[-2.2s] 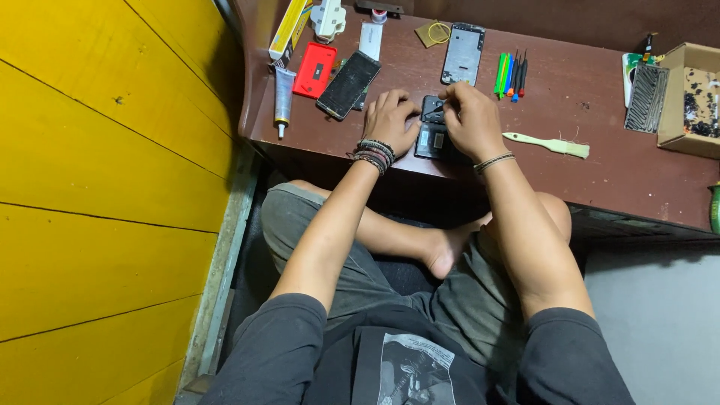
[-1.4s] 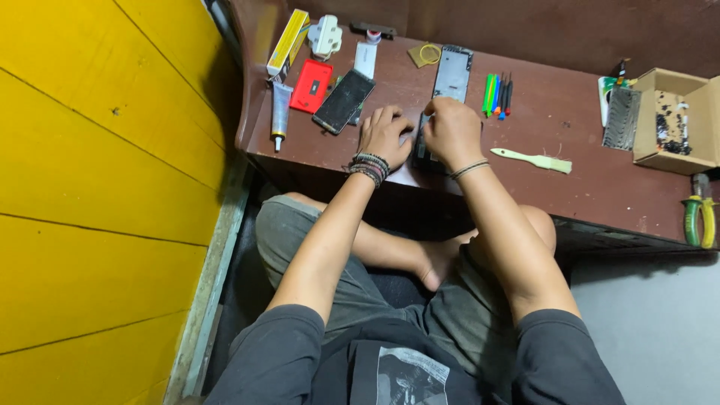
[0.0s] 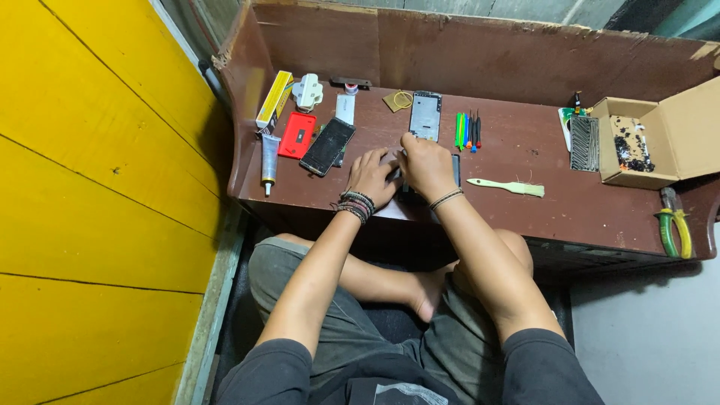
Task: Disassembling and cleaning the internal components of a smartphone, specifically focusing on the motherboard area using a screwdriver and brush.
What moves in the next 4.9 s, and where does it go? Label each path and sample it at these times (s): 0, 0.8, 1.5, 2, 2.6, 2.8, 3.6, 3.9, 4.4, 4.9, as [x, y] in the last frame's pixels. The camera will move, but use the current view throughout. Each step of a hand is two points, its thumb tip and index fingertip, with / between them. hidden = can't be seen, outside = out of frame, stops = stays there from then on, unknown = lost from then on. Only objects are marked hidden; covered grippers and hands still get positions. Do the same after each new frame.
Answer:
black screwdriver with pink cap: hidden hidden hidden [423, 157] [429, 154] [436, 156] [474, 164] [434, 160] [423, 160] [424, 159]
left hand: [397, 180]/[397, 165] [399, 180]/[400, 164] [400, 180]/[402, 162] [403, 178]/[402, 161] [401, 175]/[398, 161] [412, 172]/[411, 165] [395, 162]/[396, 150] [401, 173]/[402, 157] [398, 173]/[402, 159] [392, 168]/[402, 157]
right hand: [403, 157]/[407, 150] [406, 158]/[408, 153] [415, 159]/[410, 151] [426, 155]/[423, 149] [432, 153]/[430, 144] [440, 153]/[437, 145] [481, 161]/[480, 155] [440, 157]/[437, 152] [432, 156]/[427, 149] [434, 156]/[429, 148]

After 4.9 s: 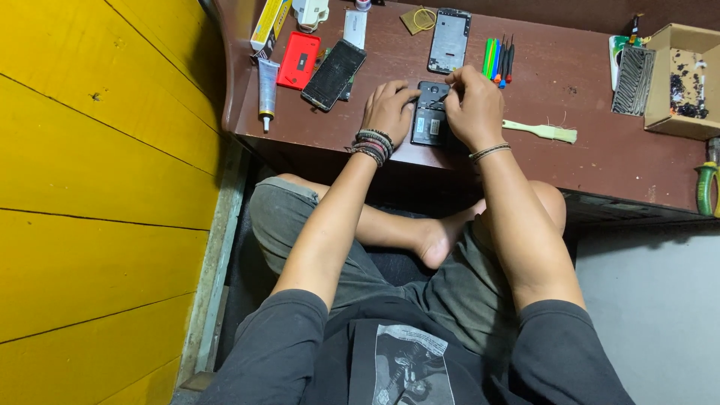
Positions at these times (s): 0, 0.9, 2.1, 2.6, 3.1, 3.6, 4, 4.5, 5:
black screwdriver with pink cap: [446, 97] [472, 96] hidden hidden [443, 102] [459, 93] [443, 95] [438, 96] [446, 96]
left hand: [406, 107]/[418, 94] [412, 116]/[421, 91] [400, 111]/[416, 99] [400, 110]/[417, 99] [415, 132]/[413, 103] [430, 142]/[408, 104] [428, 142]/[413, 100] stops
right hand: [457, 93]/[452, 83] [477, 103]/[471, 96] [425, 101]/[424, 95] [432, 110]/[425, 105] [455, 100]/[450, 91] [468, 91]/[466, 84] [453, 91]/[449, 81] [450, 96]/[441, 82] [459, 97]/[453, 89]

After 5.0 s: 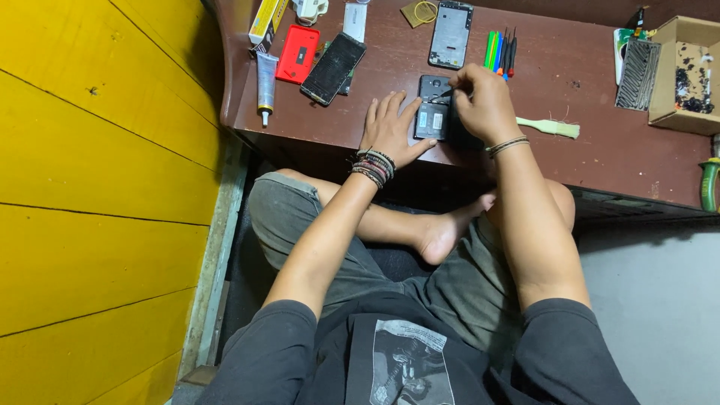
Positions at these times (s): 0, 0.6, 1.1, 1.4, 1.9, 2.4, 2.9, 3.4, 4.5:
black smartphone with exposed back: [433, 107] [433, 107] [433, 107] [433, 107] [433, 107] [424, 100] [434, 87] [504, 89] [486, 52]
black screwdriver with pink cap: [449, 92] [501, 87] [522, 104] [518, 113] [497, 123] [490, 128] hidden hidden hidden
left hand: [431, 141]/[416, 97] [428, 136]/[426, 129] [428, 132]/[428, 127] [436, 135]/[423, 129] [440, 135]/[415, 121] [427, 124]/[401, 96] [421, 112]/[413, 93] [466, 104]/[477, 86] [463, 89]/[464, 57]
right hand: [463, 93]/[456, 86] [512, 89]/[510, 84] [532, 109]/[528, 104] [522, 125]/[514, 116] [493, 154]/[493, 127] [489, 147]/[493, 121] [489, 89]/[483, 76] [534, 84]/[498, 67] [554, 64]/[511, 45]

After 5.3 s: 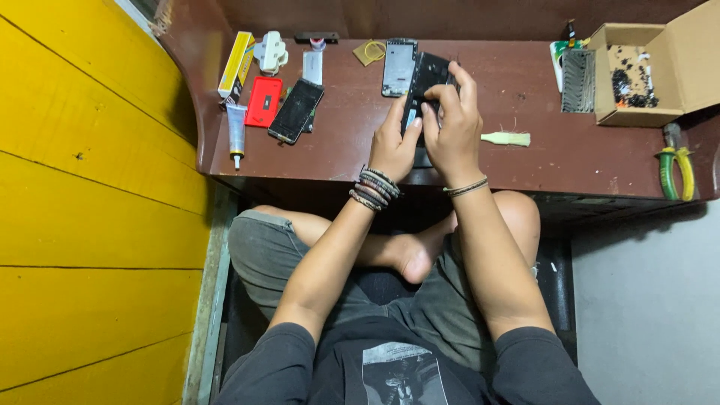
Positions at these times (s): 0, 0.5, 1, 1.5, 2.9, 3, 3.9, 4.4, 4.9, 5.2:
black smartphone with exposed back: [426, 92] [427, 108] [422, 112] [419, 112] [414, 109] [410, 112] [399, 121] [413, 109] [425, 117] [428, 123]
black screwdriver with pink cap: hidden hidden hidden hidden hidden hidden [452, 147] [480, 103] [465, 132] [468, 138]
left hand: [416, 126]/[408, 96] [413, 136]/[417, 110] [410, 140]/[413, 111] [405, 138]/[407, 110] [406, 142]/[407, 113] [405, 140]/[400, 115] [399, 138]/[394, 117] [412, 120]/[407, 94] [422, 119]/[424, 96] [423, 123]/[428, 104]
right hand: [427, 108]/[430, 97] [428, 117]/[433, 113] [430, 121]/[435, 118] [429, 113]/[432, 109] [423, 117]/[424, 114] [424, 115]/[421, 110] [452, 157]/[465, 155] [476, 125]/[475, 114] [470, 134]/[455, 126] [471, 137]/[456, 132]

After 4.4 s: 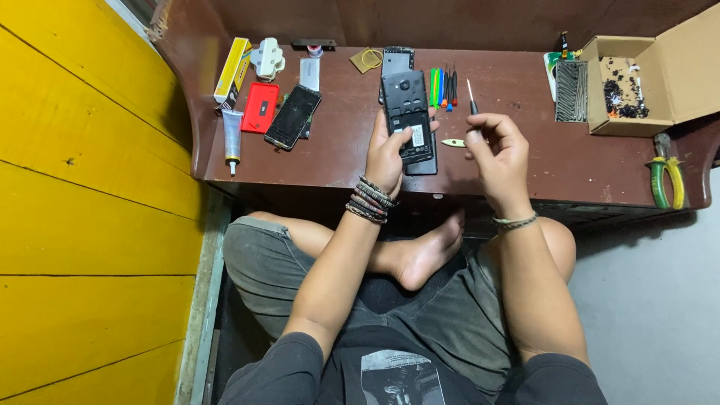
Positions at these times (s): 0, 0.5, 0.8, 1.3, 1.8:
black smartphone with exposed back: [408, 117] [421, 125] [424, 131] [424, 131] [418, 127]
black screwdriver with pink cap: [475, 111] [461, 141] [464, 147] [465, 144] [460, 134]
left hand: [408, 127]/[403, 102] [418, 127]/[420, 104] [418, 131]/[424, 113] [415, 132]/[422, 117] [412, 137]/[414, 115]
right hand: [471, 134]/[471, 123] [466, 143]/[450, 135] [467, 147]/[451, 141] [469, 146]/[455, 140] [466, 143]/[478, 125]

